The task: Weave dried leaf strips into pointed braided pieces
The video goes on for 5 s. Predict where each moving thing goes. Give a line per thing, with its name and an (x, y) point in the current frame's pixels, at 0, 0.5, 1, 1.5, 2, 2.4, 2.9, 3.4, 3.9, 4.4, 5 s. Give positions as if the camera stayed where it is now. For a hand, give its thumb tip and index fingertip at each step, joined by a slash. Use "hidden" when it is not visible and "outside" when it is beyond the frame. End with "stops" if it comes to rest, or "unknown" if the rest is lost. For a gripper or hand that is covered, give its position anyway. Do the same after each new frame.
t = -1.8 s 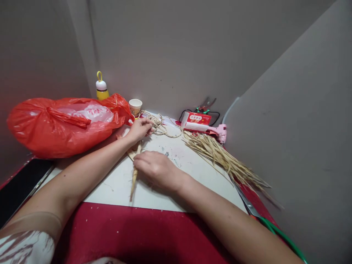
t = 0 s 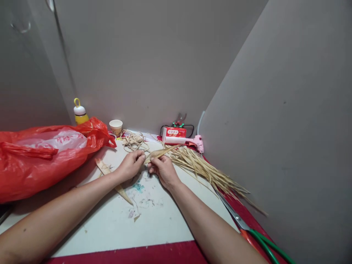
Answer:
dried husk leaf: (159, 153) (160, 152) (131, 126) (149, 160) (153, 161) (146, 167) (147, 171) (144, 170) (144, 171) (143, 173) (146, 171)
left hand: (147, 156)/(144, 162) (144, 157)/(139, 161) (128, 136)/(127, 138) (143, 164)/(142, 167) (143, 146)/(141, 146) (150, 160)/(149, 159) (148, 165)/(151, 159) (151, 162)/(150, 161) (149, 163)/(150, 164) (148, 165)/(148, 166) (149, 162)/(149, 162)
right hand: (149, 157)/(151, 157) (176, 142)/(178, 147) (120, 193)/(117, 188) (150, 160)/(147, 153) (151, 155)/(156, 160) (145, 162)/(150, 163) (148, 161)/(151, 164) (147, 161)/(149, 163) (148, 162)/(151, 164) (147, 164)/(150, 166) (152, 159)/(156, 160)

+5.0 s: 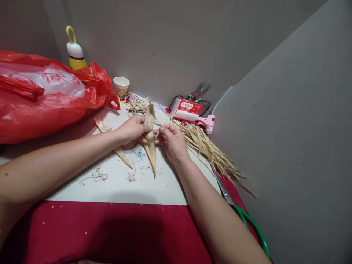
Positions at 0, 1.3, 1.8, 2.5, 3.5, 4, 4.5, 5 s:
dried husk leaf: (150, 139) (153, 142) (151, 149) (151, 150) (153, 137) (149, 130) (152, 143) (153, 146)
thin husk strip: hidden hidden hidden hidden (170, 126) (225, 114) (222, 156) hidden
left hand: (155, 132)/(154, 131) (155, 131)/(152, 131) (154, 139)/(157, 140) (154, 139)/(156, 140) (150, 123)/(151, 124) (147, 122)/(148, 121) (154, 132)/(155, 131) (156, 134)/(155, 130)
right hand: (160, 128)/(163, 130) (181, 120)/(180, 123) (153, 136)/(157, 137) (152, 136)/(157, 138) (169, 122)/(172, 126) (222, 105)/(216, 110) (222, 134)/(222, 137) (185, 126)/(183, 128)

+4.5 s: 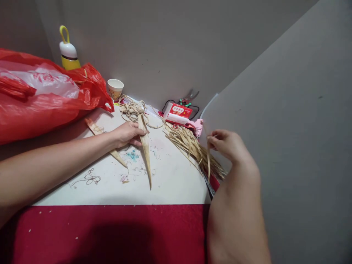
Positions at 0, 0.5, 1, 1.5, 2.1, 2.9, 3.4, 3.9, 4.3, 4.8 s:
dried husk leaf: (145, 145) (146, 148) (146, 151) (143, 150) (141, 151) (142, 152) (145, 149) (143, 152) (146, 148) (146, 149)
left hand: (148, 135)/(149, 134) (149, 136)/(148, 133) (150, 141)/(148, 138) (150, 140)/(148, 138) (149, 140)/(146, 141) (147, 139)/(146, 139) (149, 137)/(147, 137) (149, 141)/(151, 141) (150, 134)/(150, 133) (149, 135)/(148, 134)
right hand: (209, 137)/(209, 140) (176, 129)/(174, 131) (148, 135)/(153, 139) (148, 138)/(152, 140) (145, 139)/(151, 142) (147, 139)/(152, 141) (148, 137)/(153, 138) (152, 134)/(154, 136) (156, 129)/(158, 133) (147, 139)/(149, 142)

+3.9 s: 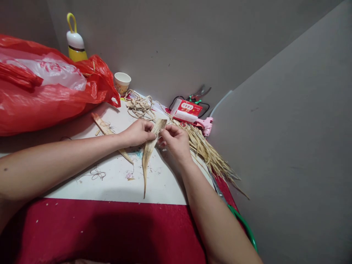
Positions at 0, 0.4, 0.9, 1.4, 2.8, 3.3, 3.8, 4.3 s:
dried husk leaf: (149, 149) (152, 145) (153, 146) (154, 142) (155, 134) (153, 121) (146, 120) (153, 125)
thin husk strip: hidden hidden hidden hidden hidden (168, 121) (328, 77) hidden
left hand: (156, 138)/(158, 138) (157, 131)/(158, 130) (157, 131)/(156, 130) (157, 134)/(159, 127) (159, 135)/(157, 126) (158, 125)/(155, 119) (150, 120)/(145, 116) (155, 123)/(151, 123)
right hand: (159, 131)/(161, 133) (164, 125)/(166, 130) (154, 136)/(156, 139) (157, 133)/(159, 137) (155, 135)/(157, 138) (162, 131)/(164, 131) (273, 110)/(276, 108) (224, 132)/(223, 131)

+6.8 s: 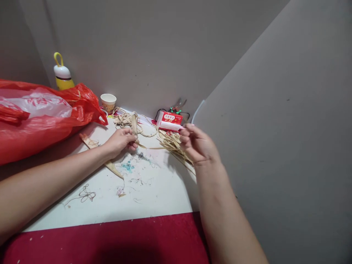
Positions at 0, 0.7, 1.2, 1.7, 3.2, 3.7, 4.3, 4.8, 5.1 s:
dried husk leaf: (137, 142) (144, 146) (146, 158) (145, 159) (143, 155) (150, 159) (148, 162) (149, 159) (147, 146)
left hand: (139, 139)/(134, 137) (143, 141)/(140, 142) (146, 150)/(143, 151) (145, 150)/(142, 151) (142, 140)/(138, 139) (146, 147)/(143, 148) (146, 150)/(144, 151) (146, 148)/(143, 148) (143, 137)/(140, 137)
right hand: (185, 124)/(189, 128) (188, 138)/(186, 136) (145, 149)/(149, 150) (147, 151)/(149, 151) (202, 144)/(202, 145) (148, 147)/(149, 149) (146, 152)/(148, 153) (152, 148)/(154, 149) (152, 143)/(157, 143)

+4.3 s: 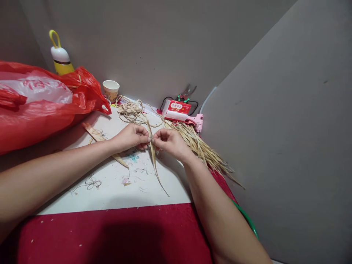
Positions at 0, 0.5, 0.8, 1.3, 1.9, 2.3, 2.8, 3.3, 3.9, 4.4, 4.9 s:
dried husk leaf: (153, 152) (154, 149) (152, 136) (140, 122) (149, 130) (151, 129) hidden hidden hidden hidden hidden
dried husk leaf: (115, 156) (115, 156) (115, 156) (115, 156) (115, 156) (115, 156) (115, 156) (97, 139) (135, 128) (140, 142) (117, 95)
thin husk strip: hidden hidden hidden (208, 114) (223, 115) hidden hidden hidden hidden hidden hidden
left hand: (151, 140)/(150, 141) (151, 138)/(148, 137) (148, 126)/(145, 126) (142, 118)/(139, 119) (142, 121)/(139, 122) (151, 126)/(148, 126) (141, 110)/(139, 105) (150, 122)/(150, 109) (138, 118)/(133, 118) (158, 125)/(153, 128) (132, 84)/(126, 92)
right hand: (152, 142)/(154, 143) (157, 138)/(159, 138) (158, 132)/(163, 132) (207, 113)/(211, 116) (228, 123)/(222, 124) (161, 136)/(157, 139) (184, 131)/(183, 131) (132, 147)/(131, 150) (139, 152)/(137, 154) (158, 122)/(156, 127) (132, 142)/(137, 131)

